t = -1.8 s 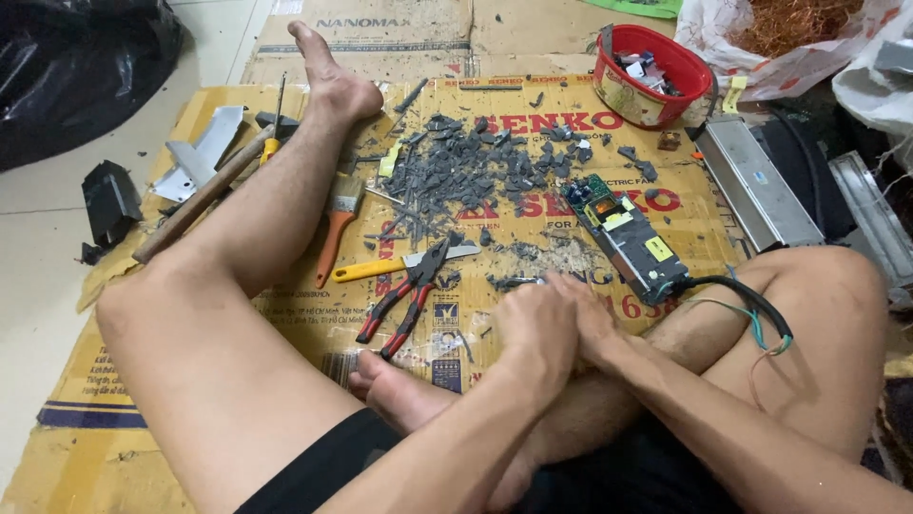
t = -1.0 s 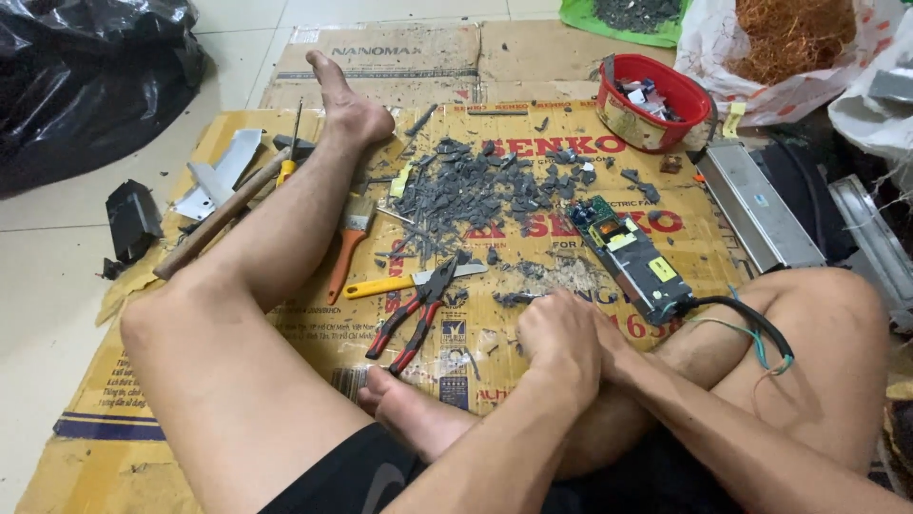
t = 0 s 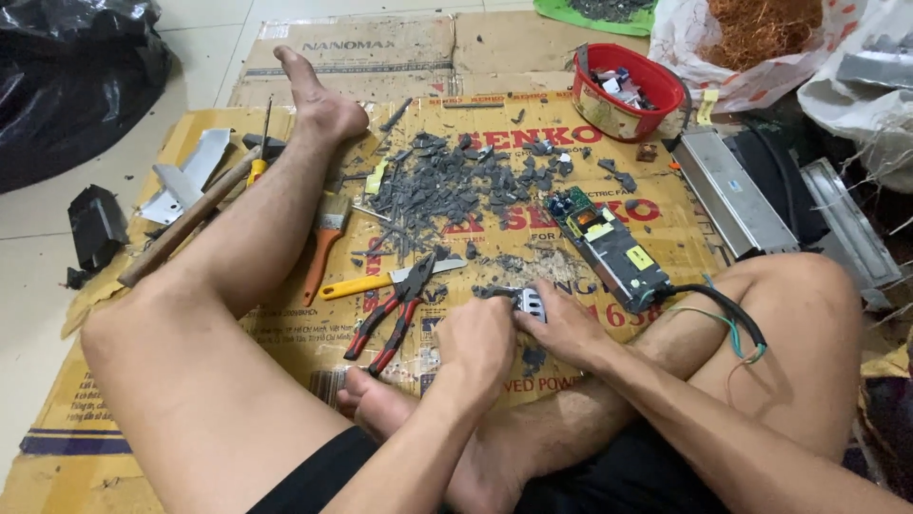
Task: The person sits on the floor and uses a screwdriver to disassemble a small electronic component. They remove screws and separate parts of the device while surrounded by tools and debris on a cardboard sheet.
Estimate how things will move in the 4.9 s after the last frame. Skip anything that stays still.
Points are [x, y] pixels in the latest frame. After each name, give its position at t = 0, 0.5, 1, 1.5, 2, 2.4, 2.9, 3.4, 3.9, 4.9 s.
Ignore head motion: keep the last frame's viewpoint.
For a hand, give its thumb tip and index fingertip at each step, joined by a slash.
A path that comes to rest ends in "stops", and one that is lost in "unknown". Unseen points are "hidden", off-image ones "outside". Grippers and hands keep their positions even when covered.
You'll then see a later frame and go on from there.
small metal electronic component with grey coating: [529, 303] [532, 304] [533, 302] [534, 301] [543, 291] [540, 275] [540, 302] stops
small amber-handled screwdriver: [496, 293] [498, 293] hidden hidden hidden hidden [496, 324] hidden hidden hidden
left hand: [509, 316]/[502, 327] [505, 316]/[506, 315] [510, 307]/[511, 311] [506, 312]/[510, 313] [521, 289]/[512, 304] [521, 307]/[514, 309] [480, 340]/[494, 333] [478, 337]/[492, 327] [500, 323]/[502, 330] [502, 321]/[506, 329]
right hand: [519, 319]/[529, 295] [520, 318]/[530, 293] [524, 319]/[531, 296] [524, 314]/[532, 293] [514, 301]/[537, 298] [536, 293]/[544, 281] [516, 318]/[532, 297] [519, 318]/[535, 306] stops

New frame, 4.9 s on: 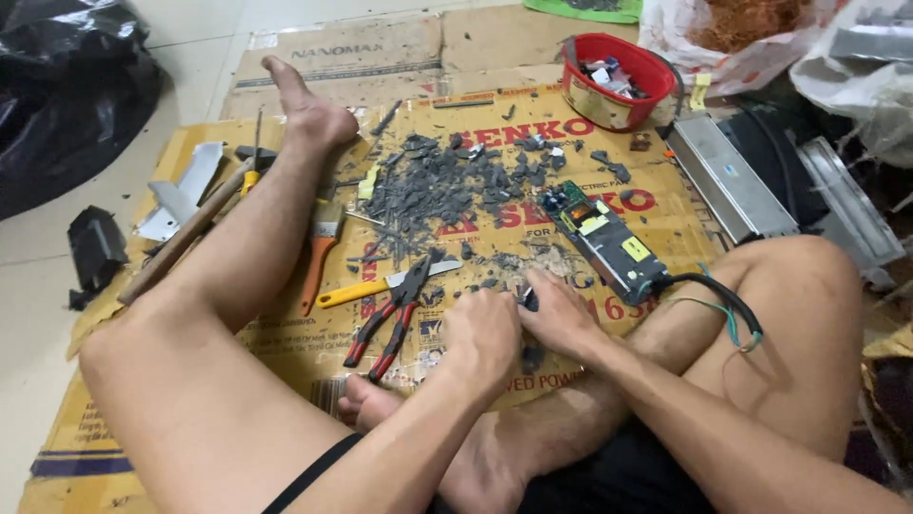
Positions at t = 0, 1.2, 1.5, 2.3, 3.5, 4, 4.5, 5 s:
left hand: [492, 318]/[497, 326] [496, 302]/[492, 306] [481, 314]/[478, 322] [479, 324]/[482, 331] [472, 346]/[481, 337] [467, 337]/[478, 342] [487, 331]/[497, 328] [480, 321]/[482, 328]

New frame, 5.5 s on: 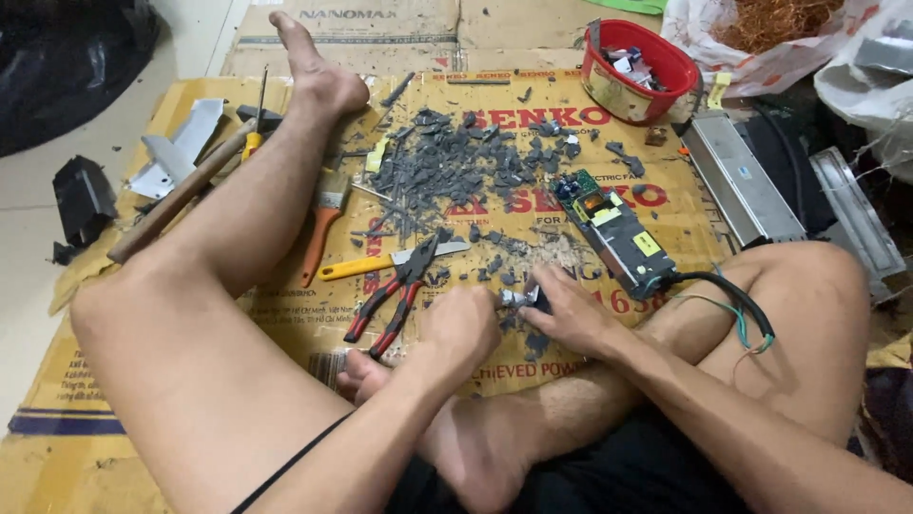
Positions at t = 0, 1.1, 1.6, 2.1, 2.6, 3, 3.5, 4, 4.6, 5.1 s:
small metal electronic component with grey coating: [531, 298] [542, 281] [537, 279] [539, 278] [534, 274] [534, 277] [535, 274] [537, 278] [539, 269] [545, 273]
left hand: [486, 316]/[493, 319] [496, 321]/[510, 318] [497, 326]/[511, 323] [511, 325]/[516, 330] [509, 323]/[520, 328] [492, 319]/[510, 323] [492, 321]/[507, 324] [493, 334]/[509, 331] [516, 303]/[520, 302] [524, 303]/[534, 299]
right hand: [525, 316]/[530, 295] [543, 300]/[546, 238] [540, 298]/[536, 248] [539, 300]/[537, 263] [537, 298]/[536, 260] [533, 296]/[534, 256] [538, 298]/[536, 259] [538, 300]/[539, 261] [535, 288]/[538, 255] [544, 290]/[549, 258]

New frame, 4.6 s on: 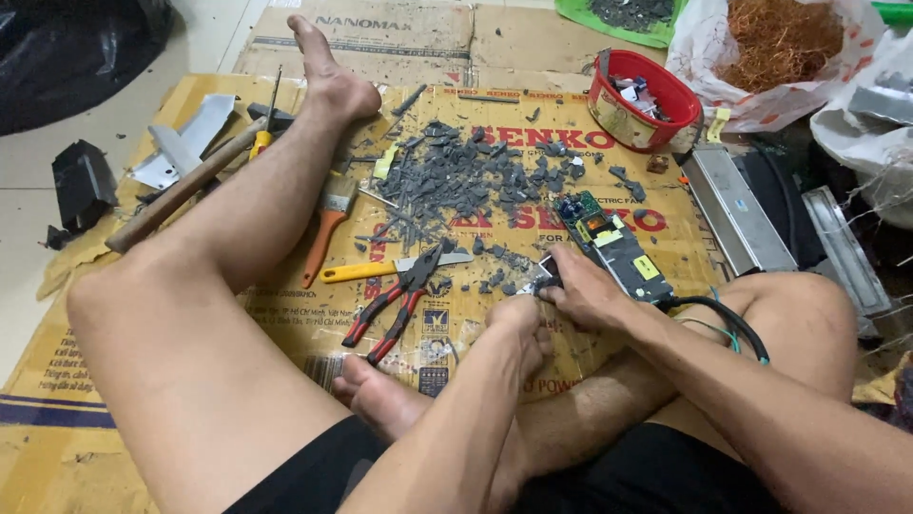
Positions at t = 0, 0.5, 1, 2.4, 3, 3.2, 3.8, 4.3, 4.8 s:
small metal electronic component with grey coating: [545, 276] [552, 280] [544, 278] [559, 302] [559, 293] [576, 282] [572, 292] [573, 296] [576, 298]
small amber-handled screwdriver: hidden hidden [484, 271] [566, 303] stops
red and black pliers: [401, 296] [401, 296] [401, 296] [401, 296] [401, 296] [425, 286] [432, 286] [487, 287] [487, 287]
yellow-handled knife: [385, 267] [385, 267] [385, 267] [385, 267] [385, 267] [385, 267] [425, 259] [450, 278] [450, 278]
left hand: [522, 308]/[525, 307] [530, 308]/[539, 305] [474, 298]/[469, 276] [553, 319]/[557, 315] [506, 294]/[509, 294] [438, 289]/[434, 287] [412, 278]/[397, 277] [377, 197]/[374, 197] [434, 216]/[440, 215]
right hand: [540, 294]/[545, 262] [550, 297]/[556, 266] [561, 292]/[551, 281] [556, 287]/[548, 285] [571, 276]/[562, 281] [584, 264]/[574, 274] [579, 271]/[563, 283] stops

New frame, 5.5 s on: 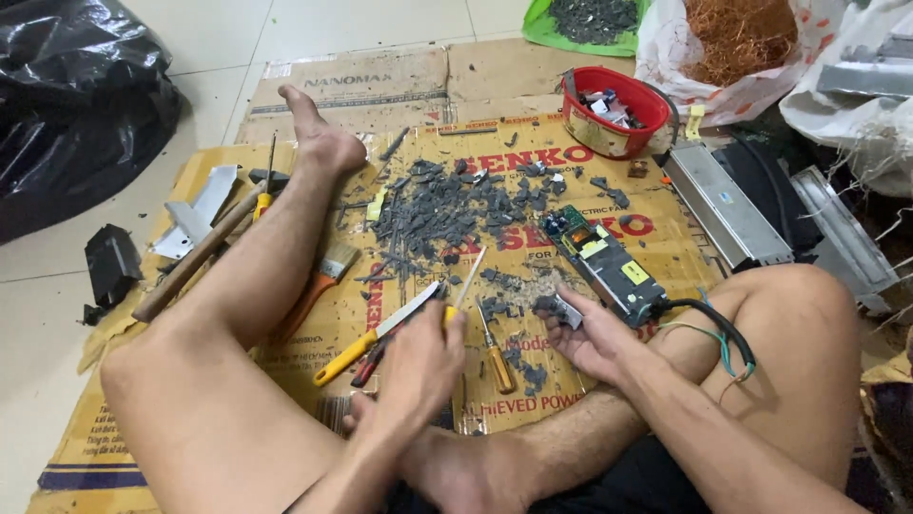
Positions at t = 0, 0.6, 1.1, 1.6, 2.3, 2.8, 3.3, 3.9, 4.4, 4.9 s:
yellow and red handled screwdriver: [452, 310] [495, 358] [506, 355] [506, 355] [504, 356] [504, 368] [515, 348] [511, 341] [498, 359] [526, 366]
left hand: [456, 315]/[451, 330] [492, 382]/[493, 351] [503, 377]/[503, 346] [504, 376]/[504, 342] [502, 372]/[505, 348] [497, 359]/[508, 371] [494, 379]/[489, 357] [500, 354]/[481, 352] [528, 361]/[511, 370] [525, 349]/[536, 369]

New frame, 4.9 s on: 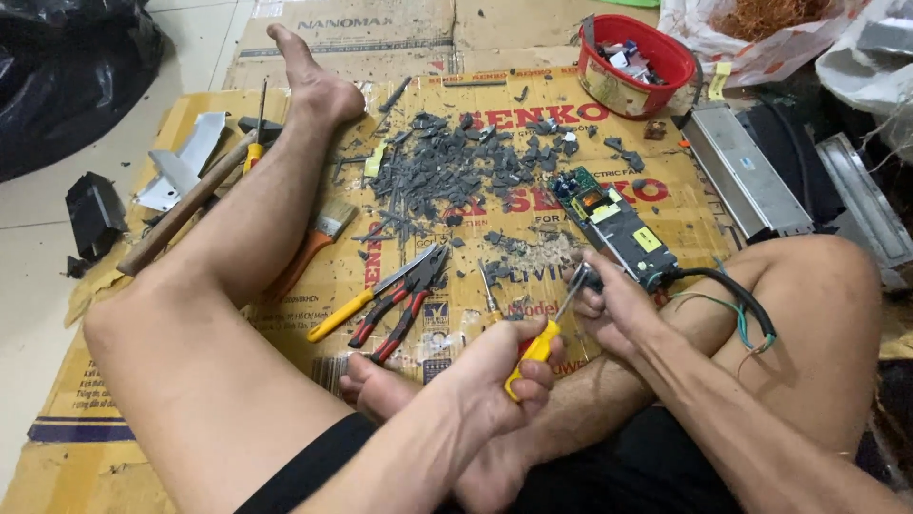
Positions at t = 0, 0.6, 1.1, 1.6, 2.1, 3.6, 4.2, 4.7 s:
small metal electronic component with grey coating: [586, 277] [592, 273] [590, 273] [590, 272] [595, 269] stops
yellow and red handled screwdriver: [545, 337] [548, 329] [542, 317] [538, 325] [556, 329] [549, 304] [561, 307] [546, 302]
left hand: [539, 318]/[551, 340] [531, 312]/[549, 344] [541, 321]/[522, 339] [540, 337]/[516, 334] [591, 330]/[555, 344] [560, 313]/[527, 318] [560, 312]/[547, 324] [543, 314]/[531, 307]
right hand: [590, 252]/[573, 266] [595, 250]/[580, 248] [596, 254]/[581, 250] [597, 251]/[581, 247] [605, 243]/[592, 246] [614, 242]/[615, 268] [614, 244]/[620, 267] [610, 242]/[620, 260]

